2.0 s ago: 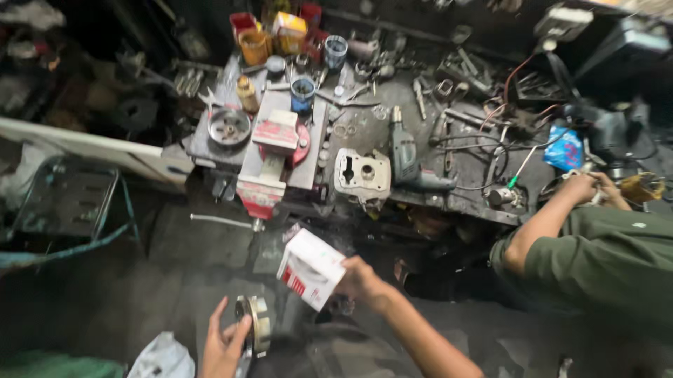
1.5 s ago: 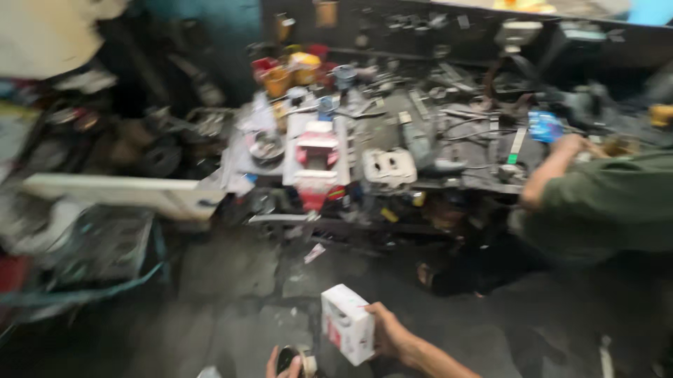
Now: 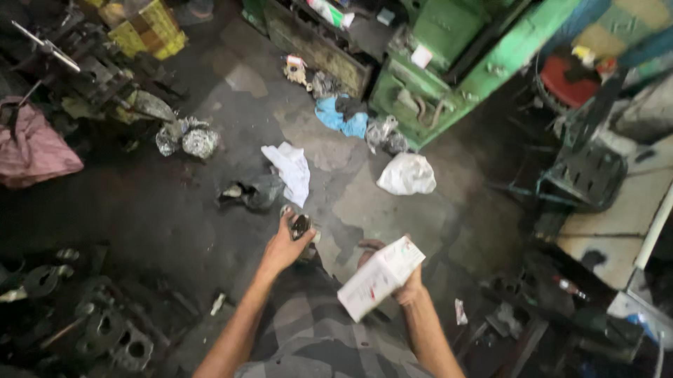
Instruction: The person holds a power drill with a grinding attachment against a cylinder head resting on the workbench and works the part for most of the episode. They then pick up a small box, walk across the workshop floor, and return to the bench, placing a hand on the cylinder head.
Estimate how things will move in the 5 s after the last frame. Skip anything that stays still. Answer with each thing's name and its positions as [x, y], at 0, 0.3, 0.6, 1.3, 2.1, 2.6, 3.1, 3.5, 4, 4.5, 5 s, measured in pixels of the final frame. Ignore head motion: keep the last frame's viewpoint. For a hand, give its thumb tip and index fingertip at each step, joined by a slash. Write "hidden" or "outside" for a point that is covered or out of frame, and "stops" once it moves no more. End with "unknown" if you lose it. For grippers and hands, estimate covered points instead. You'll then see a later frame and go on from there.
white and red cardboard box: [381, 277] [345, 253] [314, 244] [291, 134] [267, 81] [267, 81] [267, 81] [267, 81] hidden hidden hidden
round metal clutch assembly: [301, 226] [286, 201] [253, 187] [213, 261] [237, 170] [260, 76] [260, 69] hidden hidden hidden hidden
left hand: [312, 233]/[285, 211] [299, 205]/[271, 188] [267, 190]/[237, 177] [226, 247]/[208, 258] [244, 160]/[231, 170] [266, 79]/[263, 64] [267, 123]/[265, 123] [235, 252]/[239, 258] [405, 254]/[408, 257] [446, 275]/[453, 275] outside
right hand: [410, 232]/[361, 243] [356, 185]/[305, 218] [320, 190]/[290, 202] [280, 120]/[299, 115] [261, 99]/[268, 93] [266, 113]/[265, 111] [255, 109]/[255, 108] [259, 115]/[255, 116] unknown

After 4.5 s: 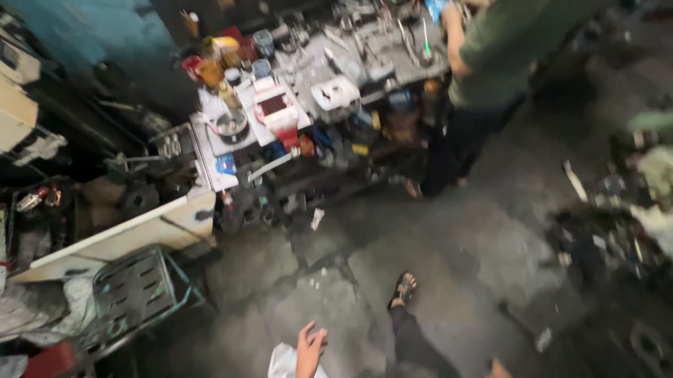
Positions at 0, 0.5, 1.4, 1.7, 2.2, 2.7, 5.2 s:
left hand: [323, 329]/[313, 320] [331, 194]/[325, 187] [335, 125]/[312, 101] [349, 155]/[325, 128] [384, 237]/[354, 193] [377, 239]/[346, 193] [381, 239]/[345, 195]
right hand: [468, 338]/[475, 334] [409, 219]/[406, 215] [348, 173]/[345, 173] [369, 197]/[362, 197] [404, 272]/[391, 266] [395, 281]/[381, 267] [423, 214]/[429, 217]

